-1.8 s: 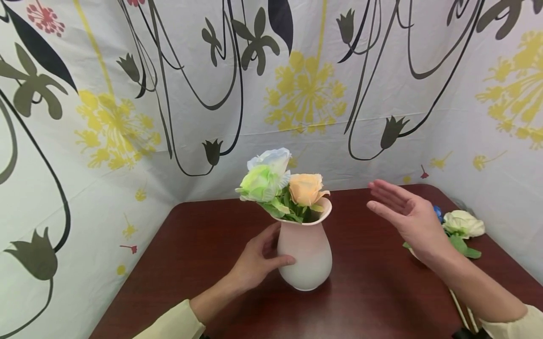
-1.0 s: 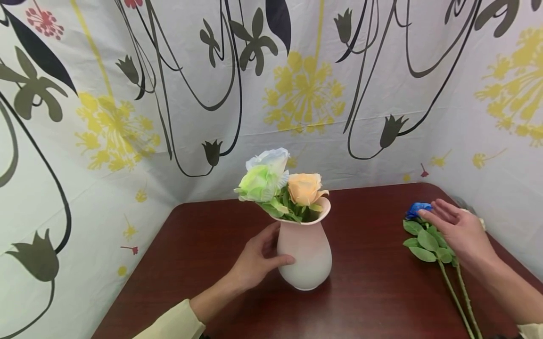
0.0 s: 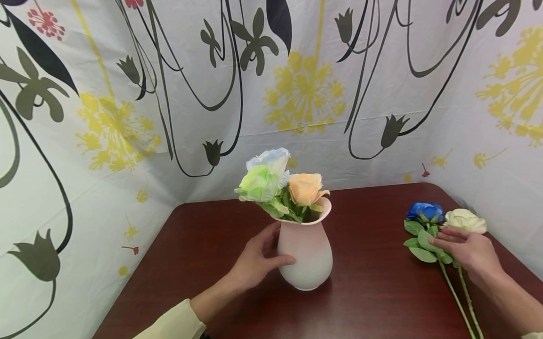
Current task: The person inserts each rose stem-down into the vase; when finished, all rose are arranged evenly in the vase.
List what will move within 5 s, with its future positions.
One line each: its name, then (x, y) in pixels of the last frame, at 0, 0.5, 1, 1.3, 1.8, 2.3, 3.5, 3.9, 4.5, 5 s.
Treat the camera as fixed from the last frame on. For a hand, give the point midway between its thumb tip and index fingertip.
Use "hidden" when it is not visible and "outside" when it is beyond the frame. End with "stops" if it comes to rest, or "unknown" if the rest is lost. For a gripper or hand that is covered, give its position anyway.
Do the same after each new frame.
dark blue rose: (425, 214) (425, 215) (424, 216) (422, 216) (420, 213) (420, 202) hidden (428, 147) (494, 117) (521, 95)
right hand: (443, 233) (439, 238) (435, 240) (434, 240) (433, 239) (433, 233) unknown

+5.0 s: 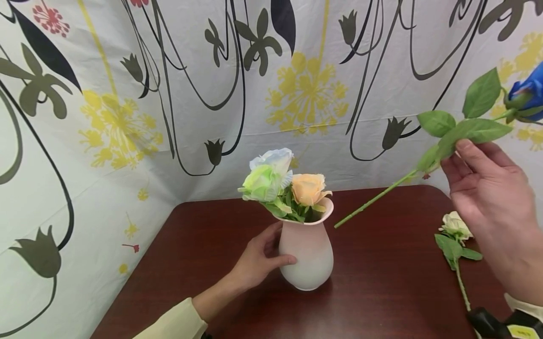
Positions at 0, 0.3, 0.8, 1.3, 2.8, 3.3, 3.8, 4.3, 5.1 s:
dark blue rose: (528, 98) (517, 90) (498, 77) (424, 103) (312, 173) (316, 180) (297, 187) (302, 183) (312, 175)

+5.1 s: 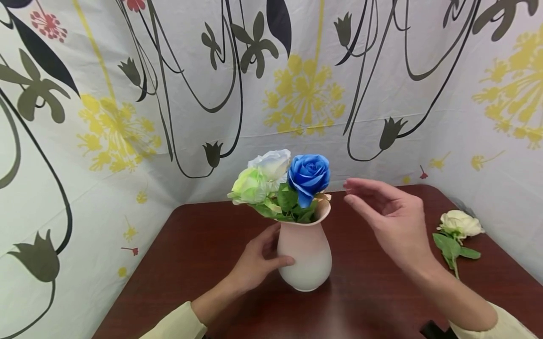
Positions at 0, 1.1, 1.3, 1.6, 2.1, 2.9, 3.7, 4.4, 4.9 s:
cream white rose: (460, 225) (460, 225) (460, 225) (460, 225) (460, 224) (445, 225) (423, 223) (408, 184) (416, 160)
right hand: (353, 190) (471, 189) unknown

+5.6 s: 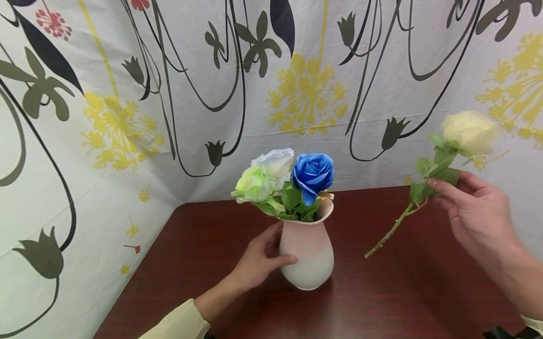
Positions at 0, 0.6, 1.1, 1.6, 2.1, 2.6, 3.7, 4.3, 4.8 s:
cream white rose: (468, 134) hidden hidden hidden (427, 91) (382, 124) (350, 169) (350, 168) (344, 179)

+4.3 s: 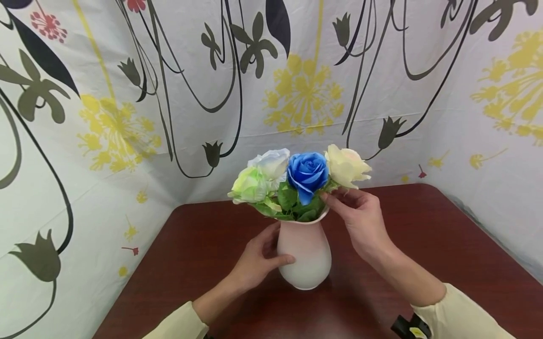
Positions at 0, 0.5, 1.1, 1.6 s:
cream white rose: (346, 168) (340, 179) stops
right hand: (327, 191) (327, 203) stops

